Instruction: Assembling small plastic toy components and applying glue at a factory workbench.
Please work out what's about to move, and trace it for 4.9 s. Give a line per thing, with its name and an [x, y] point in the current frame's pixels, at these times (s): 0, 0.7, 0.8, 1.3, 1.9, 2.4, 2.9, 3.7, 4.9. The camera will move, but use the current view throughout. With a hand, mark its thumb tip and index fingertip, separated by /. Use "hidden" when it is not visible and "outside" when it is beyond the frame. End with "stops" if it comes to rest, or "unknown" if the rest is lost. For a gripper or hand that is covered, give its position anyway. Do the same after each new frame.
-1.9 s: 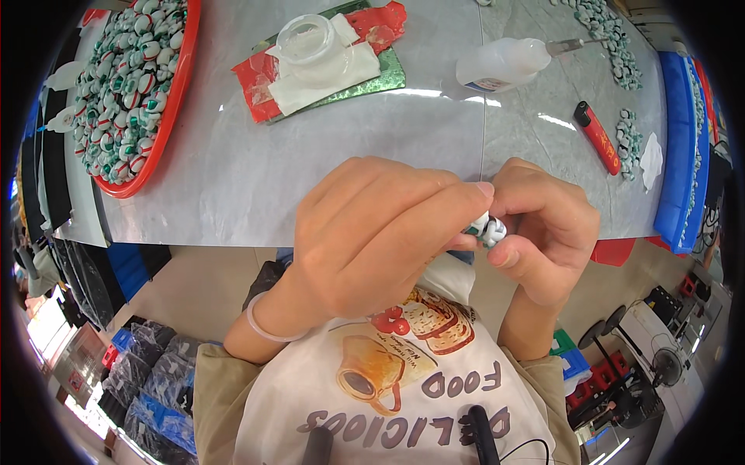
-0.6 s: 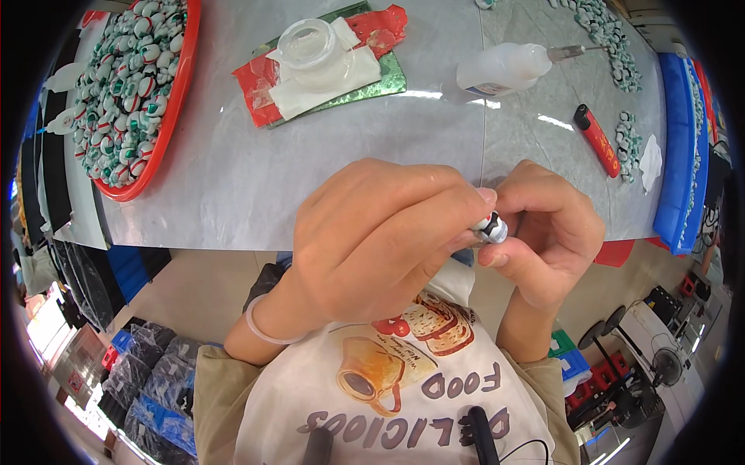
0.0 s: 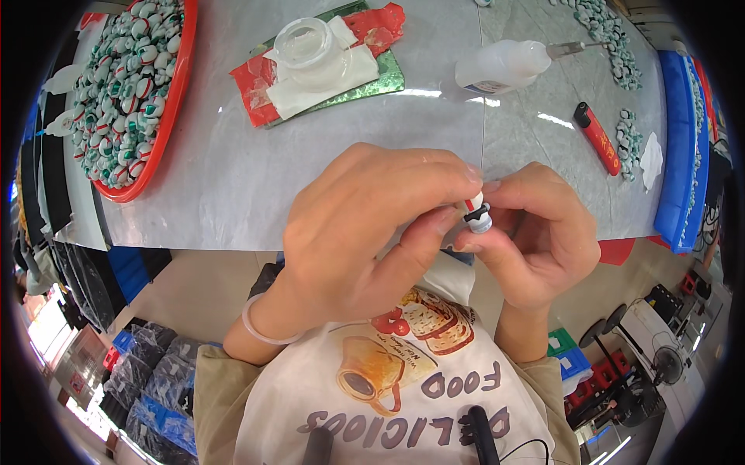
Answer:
small white and green toy figurine: [476, 214] [464, 205] [467, 207] [474, 208] [420, 225] hidden hidden hidden hidden
round red plastic basin: [135, 93] [135, 93] [135, 93] [135, 93] [135, 93] [135, 93] [135, 93] [113, 121] [33, 206]
batch of assembled white and green toy figurines: [125, 92] [125, 92] [125, 92] [125, 92] [125, 92] [125, 92] [125, 92] [105, 119] [36, 187]
left hand: [432, 205]/[458, 173] [426, 197]/[447, 169] [428, 199]/[447, 170] [474, 272]/[457, 172] [414, 253]/[413, 185] [126, 83]/[100, 61] [58, 125]/[60, 108] [83, 178]/[88, 174] unknown
right hand: [455, 238]/[497, 192] [450, 219]/[485, 186] [452, 222]/[485, 189] [444, 246]/[486, 204] [462, 300]/[494, 223] [470, 248]/[489, 213] [473, 233]/[488, 209] [494, 190]/[495, 198] [508, 161]/[504, 183]

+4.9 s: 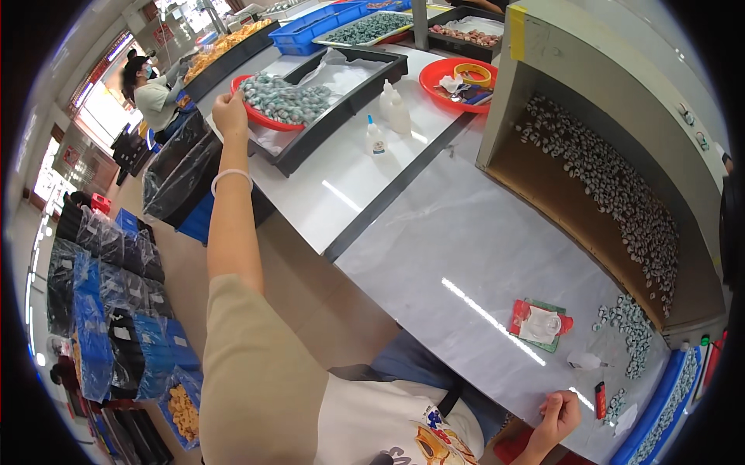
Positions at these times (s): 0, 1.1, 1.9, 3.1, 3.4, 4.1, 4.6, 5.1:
round red plastic basin: [275, 107] [324, 206] [463, 255] stops
batch of assembled white and green toy figurines: [283, 99] [306, 104] [299, 112] [318, 105] stops
left hand: [243, 92]/[240, 98] [254, 137]/[257, 144] [299, 108]/[283, 99] [344, 98]/[345, 84] [325, 112]/[313, 99] [331, 118]/[324, 103] [342, 79]/[330, 72] [353, 88]/[349, 75]

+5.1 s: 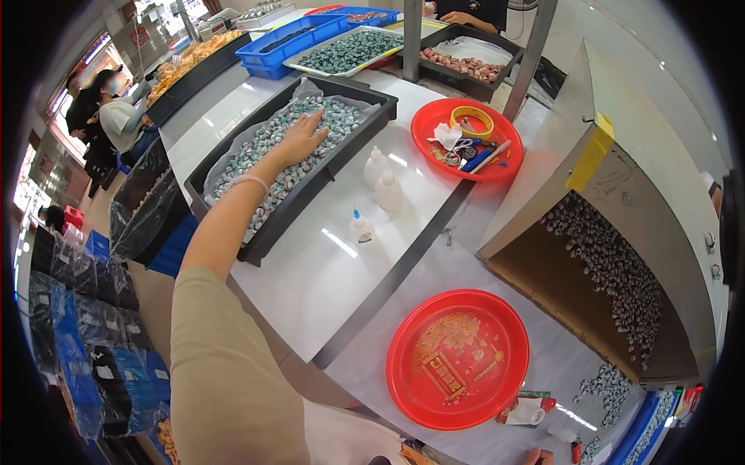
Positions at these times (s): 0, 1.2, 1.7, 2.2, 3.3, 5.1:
batch of assembled white and green toy figurines: [287, 151] [286, 146] [293, 143] [288, 142] [292, 139] [286, 135]
left hand: [327, 131]/[322, 111] [280, 177]/[267, 154] [284, 186]/[254, 164] [287, 180]/[271, 156] [283, 170]/[294, 152] [280, 163]/[278, 145]
right hand: [538, 450]/[535, 455] [535, 447]/[531, 452] [535, 447]/[532, 452] [535, 448]/[532, 450] [533, 447]/[532, 453] [522, 450]/[524, 457]

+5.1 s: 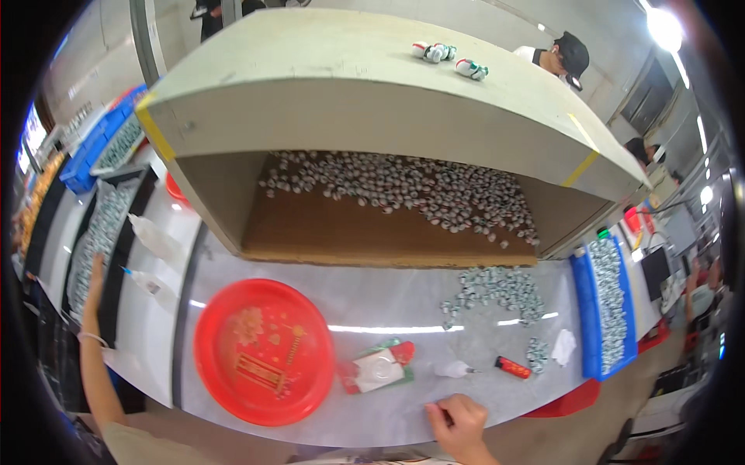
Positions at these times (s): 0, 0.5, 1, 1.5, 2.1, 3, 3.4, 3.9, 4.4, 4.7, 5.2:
batch of assembled white and green toy figurines: [102, 238] [91, 243] [93, 255] stops
translucent glue bottle with needle tip: [453, 369] [453, 369] [453, 369] [464, 383] [478, 399] stops
pile of white toy heads with red stripes: [407, 188] [407, 188] [407, 188] [407, 188] [406, 175] [398, 182] [387, 184] [381, 186] [383, 188] [385, 184] [382, 181]
left hand: [107, 265]/[101, 250] [97, 273]/[94, 257] [56, 307]/[57, 286] [492, 276]/[497, 245] [510, 224]/[515, 197] [430, 185]/[436, 170] [404, 162]/[400, 144] [327, 180]/[328, 159] [321, 177]/[322, 156] [325, 157]/[321, 141] [326, 160]/[322, 142]
right hand: [430, 406]/[440, 411] [422, 409]/[434, 414] [464, 391]/[488, 373] [451, 392]/[461, 377] [464, 404]/[473, 387] stops

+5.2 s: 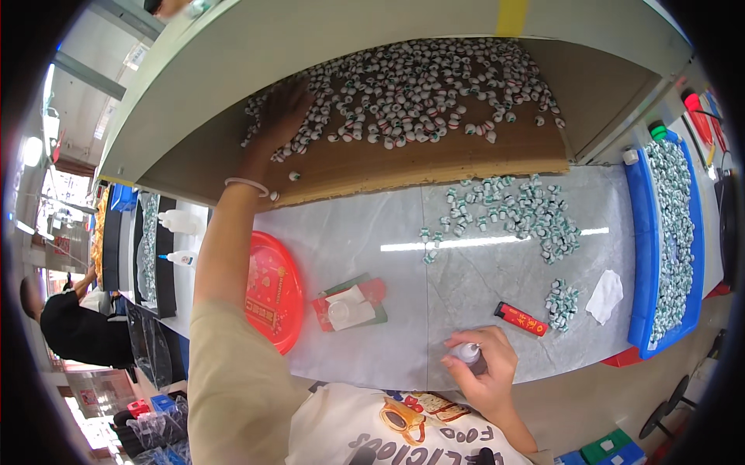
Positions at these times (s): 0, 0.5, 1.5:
left hand: [309, 96]/[303, 80] [517, 117]/[502, 76] [398, 88]/[402, 77]

